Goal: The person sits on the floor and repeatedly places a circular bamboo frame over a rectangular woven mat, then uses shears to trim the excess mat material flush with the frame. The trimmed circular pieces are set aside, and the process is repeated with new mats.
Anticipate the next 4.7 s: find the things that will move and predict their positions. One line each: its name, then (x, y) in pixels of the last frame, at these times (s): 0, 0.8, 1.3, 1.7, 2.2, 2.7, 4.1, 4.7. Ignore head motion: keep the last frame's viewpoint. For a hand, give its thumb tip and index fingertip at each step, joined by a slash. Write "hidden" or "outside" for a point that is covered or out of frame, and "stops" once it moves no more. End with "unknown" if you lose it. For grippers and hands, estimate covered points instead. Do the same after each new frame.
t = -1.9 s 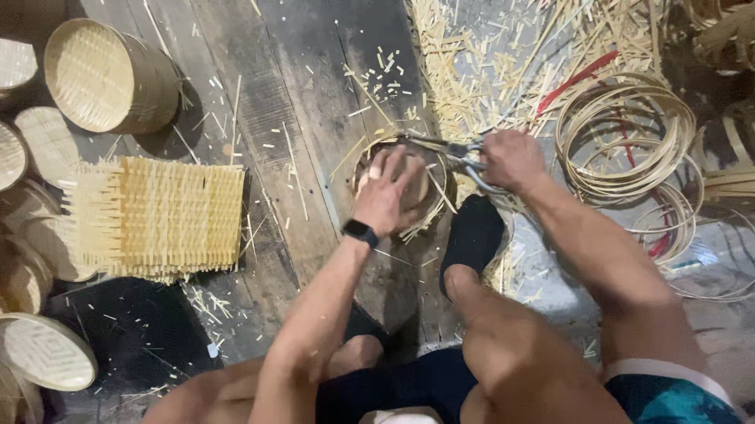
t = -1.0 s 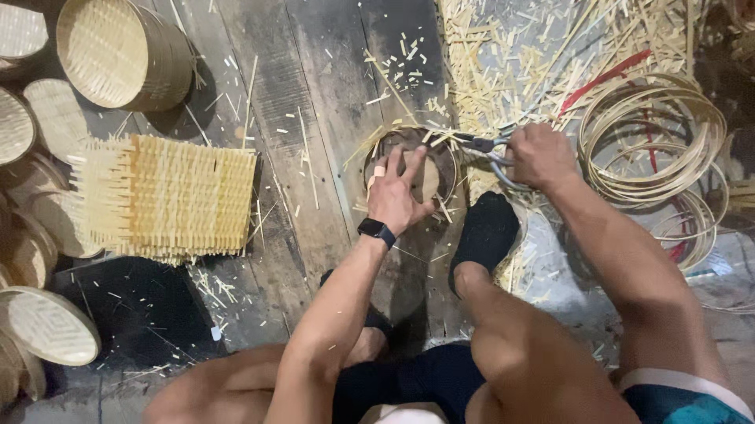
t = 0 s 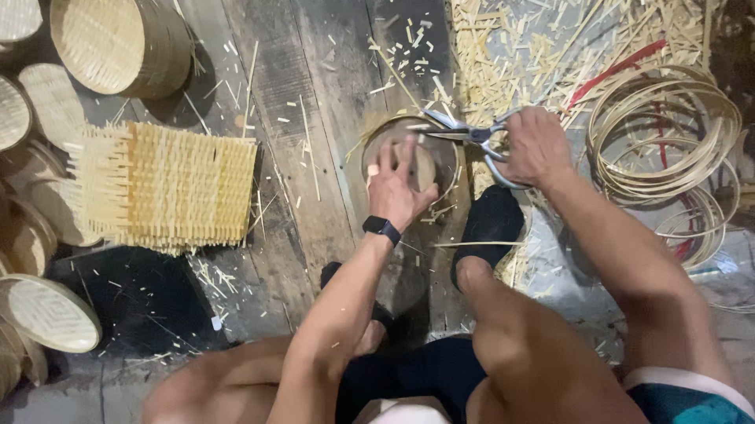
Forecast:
large metal shears: (480, 135) (484, 135) (489, 138) (488, 135) (495, 149) (536, 114) stops
round wooden mold: (410, 165) (409, 162) (412, 160) (419, 164) (418, 160) (425, 163) (426, 164) (424, 139)
round woven bamboo tray: (410, 165) (409, 162) (412, 160) (419, 164) (418, 160) (425, 163) (428, 162) (428, 140)
left hand: (435, 193)/(414, 137) (433, 185)/(400, 135) (429, 189)/(411, 136) (420, 199)/(432, 141) (448, 177)/(399, 135) (433, 162)/(402, 127) (384, 168)/(378, 168) (407, 181)/(410, 186)
right hand: (488, 154)/(516, 127) (499, 154)/(522, 134) (503, 161)/(517, 149) (505, 152)/(527, 151) (499, 173)/(531, 155) (529, 136)/(562, 128) (469, 166)/(475, 173) (456, 169)/(458, 172)

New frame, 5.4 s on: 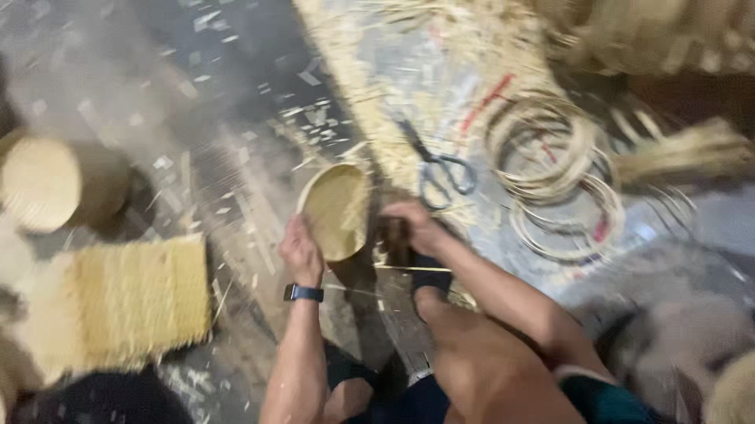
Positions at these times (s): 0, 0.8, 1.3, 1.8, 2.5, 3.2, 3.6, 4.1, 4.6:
round wooden mold: (395, 233) (362, 230) (326, 227) (326, 218) (327, 218) (326, 215) (326, 217) hidden hidden
rectangular woven bamboo mat: (142, 297) (142, 297) (142, 297) (109, 292) (125, 306) (147, 297) (177, 259) (321, 221) (321, 217)
left hand: (298, 219)/(301, 212) (344, 230)/(348, 232) (177, 292)/(143, 276) (180, 302)/(127, 294) (197, 314)/(181, 309) (143, 339)/(146, 346) (148, 303)/(138, 304) (303, 233)/(289, 222) (303, 232)/(297, 226)
right hand: (390, 210)/(382, 214) (382, 216)/(358, 219) (356, 229)/(355, 229) (360, 226)/(365, 235) (364, 221)/(368, 230) (366, 220)/(373, 231) (371, 202)/(372, 205) (372, 203)/(375, 193) (373, 201)/(379, 190)

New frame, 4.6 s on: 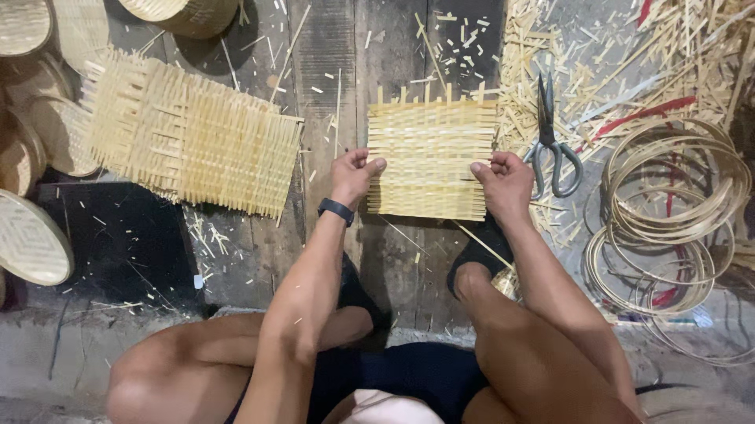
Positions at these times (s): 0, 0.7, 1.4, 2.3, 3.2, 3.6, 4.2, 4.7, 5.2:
rectangular woven bamboo mat: (431, 158) (450, 149) stops
thin bamboo ring: hidden hidden (720, 178) (740, 217) outside (549, 385) (478, 348) (496, 192) (465, 198)
left hand: (382, 162)/(377, 152) (423, 205)/(424, 206) (439, 210)/(441, 211) (466, 225)/(466, 221) (719, 366)/(739, 334) (492, 271)/(502, 291) (415, 189)/(463, 242) (407, 98)/(416, 135) (378, 112)/(380, 154)
right hand: (475, 167)/(486, 158) (480, 160)/(494, 151) (741, 220)/outside outside outside (530, 314)/(564, 304) (412, 291)/(433, 284) (693, 152)/(644, 116) (594, 190)/(605, 130)

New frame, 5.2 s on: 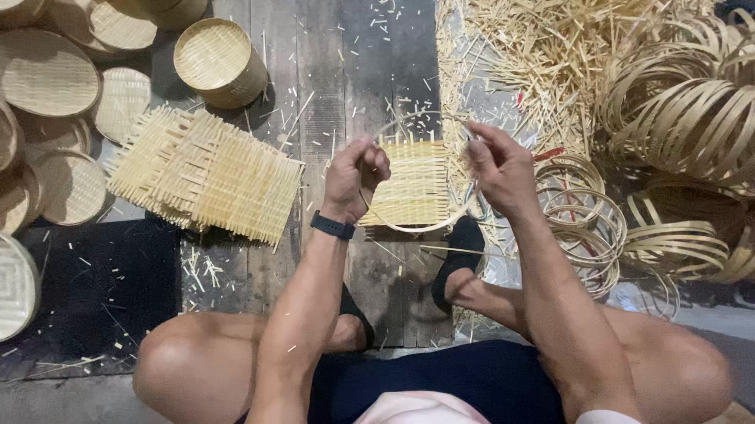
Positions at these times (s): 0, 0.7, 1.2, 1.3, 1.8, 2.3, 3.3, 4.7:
rectangular woven bamboo mat: (405, 184) (405, 184) (405, 184) (405, 184) (405, 184) (405, 184) (405, 184) (382, 185)
thin bamboo ring: (419, 172) (438, 197) (432, 177) (423, 173) (415, 200) (393, 192) (384, 208) (385, 210)
left hand: (365, 136)/(367, 158) (395, 159)/(400, 183) (372, 158)/(375, 182) (359, 156)/(365, 178) (357, 154)/(353, 173) (345, 182)/(350, 183) (346, 207)/(343, 207) (374, 183)/(371, 177)
right hand: (474, 137)/(470, 120) (444, 139)/(468, 149) (498, 129)/(472, 154) (503, 141)/(473, 162) (462, 155)/(474, 185) (438, 185)/(437, 184) (419, 204)/(422, 202) (368, 256)/(373, 223)

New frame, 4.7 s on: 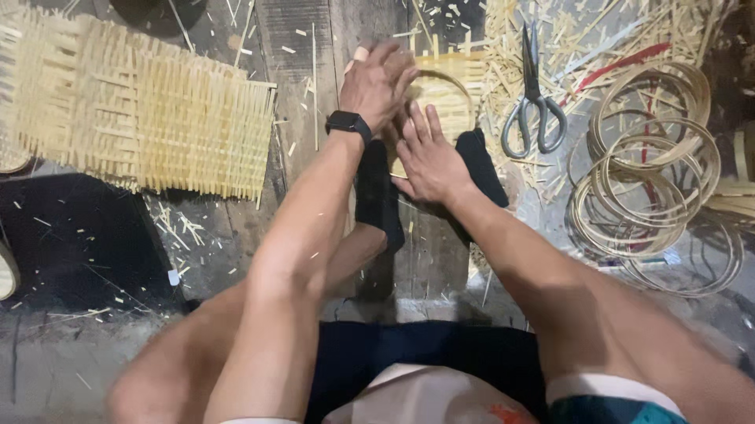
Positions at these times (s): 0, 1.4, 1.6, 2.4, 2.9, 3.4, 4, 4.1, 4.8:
large metal shears: (532, 94) (532, 94) (532, 94) (532, 94) (532, 94) (532, 94) (532, 94) (532, 94) (530, 114)
round wooden mold: hidden hidden hidden hidden (447, 108) (428, 147) (432, 138) (434, 128) (431, 136)
rectangular woven bamboo mat: (427, 112) (426, 124) (420, 126) (431, 148) (492, 167) (457, 160) (445, 135) (449, 125) (463, 127)
thin bamboo ring: (425, 118) (415, 135) (409, 137) (423, 142) (456, 128) (428, 147) (432, 138) (434, 128) (431, 136)
left hand: (412, 72)/(409, 60) (407, 79)/(399, 87) (405, 79)/(393, 73) (373, 132)/(377, 130) (422, 151)/(430, 146) (368, 174)/(372, 166) (331, 141)/(333, 133) (330, 137)/(331, 131) (440, 177)/(443, 112)
right hand: (395, 182)/(406, 134) (437, 72)/(434, 81) (440, 40)/(416, 50) (485, 42)/(484, 63) (655, 158)/(652, 145) (404, 175)/(403, 120) (412, 161)/(417, 114) (415, 162)/(421, 115) (508, 166)/(528, 145)

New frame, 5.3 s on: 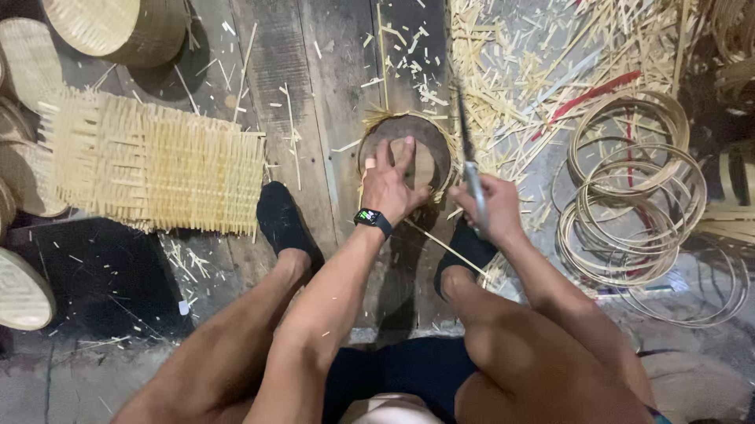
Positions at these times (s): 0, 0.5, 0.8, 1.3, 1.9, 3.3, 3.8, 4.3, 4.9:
large metal shears: (470, 165) (490, 155) (477, 145) (487, 139) (478, 138) (463, 146) (463, 147) (463, 147) (469, 149)
round wooden mold: (406, 159) (402, 159) (409, 159) (409, 159) (408, 161) (399, 175) (401, 172) (397, 170) (394, 163)
rectangular woven bamboo mat: (406, 159) (402, 159) (409, 159) (409, 159) (408, 161) (399, 175) (401, 172) (397, 170) (394, 163)
thin bamboo ring: (406, 159) (402, 159) (409, 159) (409, 159) (408, 161) (399, 175) (401, 172) (397, 170) (394, 163)
left hand: (424, 191)/(410, 137) (428, 190)/(393, 134) (419, 200)/(415, 138) (429, 193)/(400, 137) (424, 189)/(398, 136) (409, 204)/(408, 149) (415, 201)/(399, 143) (417, 209)/(403, 143) (424, 187)/(391, 137)
right hand: (452, 193)/(461, 198) (481, 172)/(510, 156) (497, 158)/(514, 145) (506, 154)/(520, 142) (478, 160)/(512, 136) (489, 157)/(500, 143) (488, 158)/(503, 149) stops

